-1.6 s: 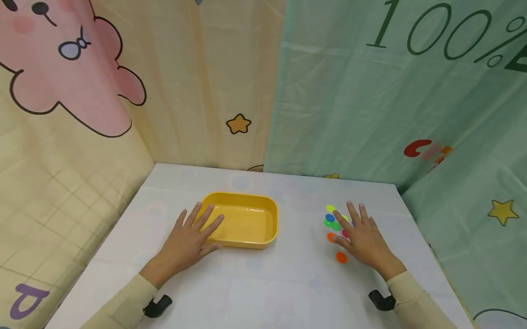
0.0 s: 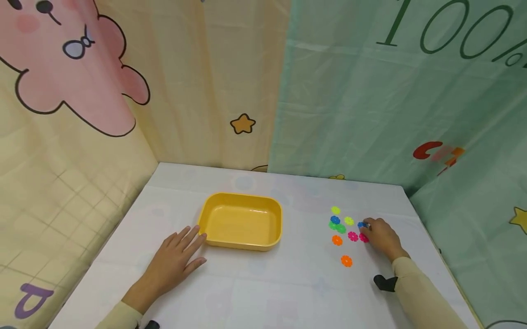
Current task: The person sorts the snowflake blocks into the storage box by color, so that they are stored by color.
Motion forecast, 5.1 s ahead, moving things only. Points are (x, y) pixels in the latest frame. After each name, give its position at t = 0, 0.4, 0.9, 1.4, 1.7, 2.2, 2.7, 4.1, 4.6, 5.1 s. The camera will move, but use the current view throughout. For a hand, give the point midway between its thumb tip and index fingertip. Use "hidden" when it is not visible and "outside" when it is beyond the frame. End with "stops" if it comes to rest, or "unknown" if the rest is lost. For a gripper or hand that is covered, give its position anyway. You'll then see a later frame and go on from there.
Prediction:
blue snowflake block: (361, 225) (361, 225) (345, 211) (295, 195) (269, 191) (240, 195) (226, 202) (218, 213) stops
right hand: (364, 229) (365, 228) (346, 208) (297, 193) (272, 189) (241, 194) (227, 200) (221, 214) (222, 207) (249, 189)

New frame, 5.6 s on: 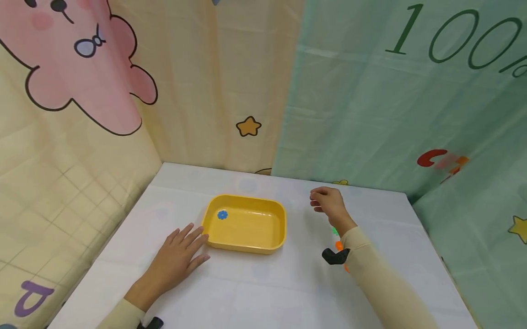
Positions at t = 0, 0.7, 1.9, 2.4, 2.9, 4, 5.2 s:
blue snowflake block: (338, 226) (338, 226) (336, 224) (336, 223) (336, 218) (289, 191) (255, 202)
left hand: (205, 248) (207, 237) (204, 235) (205, 237) (210, 247) (214, 256) (212, 256)
right hand: (308, 194) (347, 211) (337, 226) (337, 224) (336, 215) (290, 189) (255, 200)

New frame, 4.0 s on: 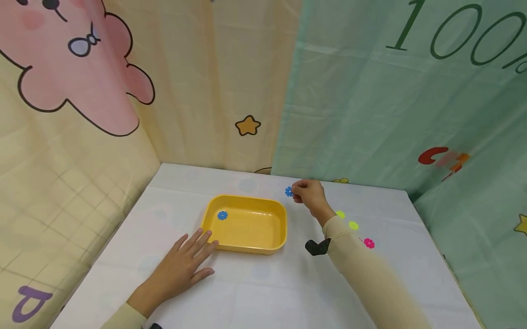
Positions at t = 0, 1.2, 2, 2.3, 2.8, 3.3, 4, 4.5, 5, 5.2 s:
blue snowflake block: (290, 191) (255, 202) (236, 209) (230, 212) (223, 222) (218, 226) stops
right hand: (291, 188) (255, 200) (236, 207) (231, 209) (223, 220) (220, 225) (222, 220) (250, 202) (307, 197) (318, 199)

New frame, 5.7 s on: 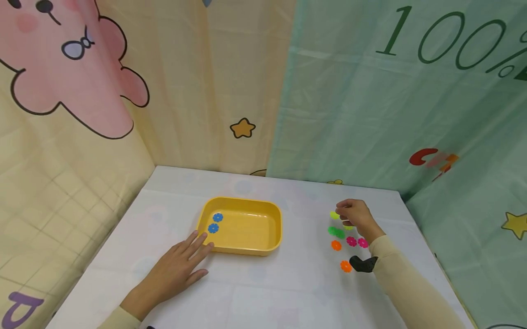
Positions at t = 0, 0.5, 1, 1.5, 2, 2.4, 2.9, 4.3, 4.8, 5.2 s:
pink snowflake block: (363, 242) (363, 242) (363, 242) (363, 241) (363, 242) (365, 242) (347, 222) (285, 192) (267, 195) (255, 199)
right hand: (335, 209) (359, 219) (366, 235) (362, 241) (362, 244) (366, 241) (351, 220) (287, 191) (269, 193) (256, 197)

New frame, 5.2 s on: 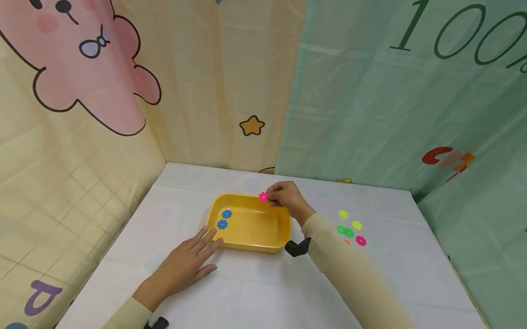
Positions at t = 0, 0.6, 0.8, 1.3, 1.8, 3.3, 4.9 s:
pink snowflake block: (263, 196) (247, 205) (243, 207) (242, 212) (238, 213) stops
right hand: (265, 195) (248, 203) (245, 206) (242, 210) (238, 212) (248, 206) (338, 218)

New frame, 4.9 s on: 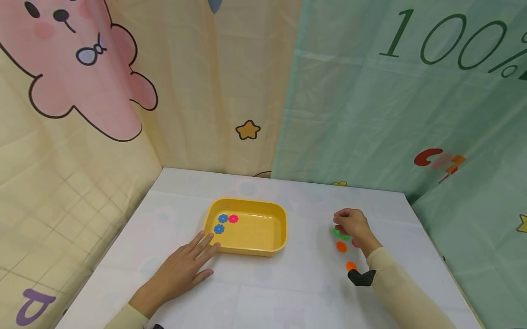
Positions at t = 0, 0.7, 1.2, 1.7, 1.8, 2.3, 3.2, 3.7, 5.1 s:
pink snowflake block: (356, 242) (356, 242) (356, 244) (356, 244) (356, 244) (355, 239) (330, 212) (310, 201) (245, 212)
right hand: (333, 219) (355, 236) (356, 242) (356, 244) (356, 244) (352, 236) (332, 209) (312, 197) (245, 208)

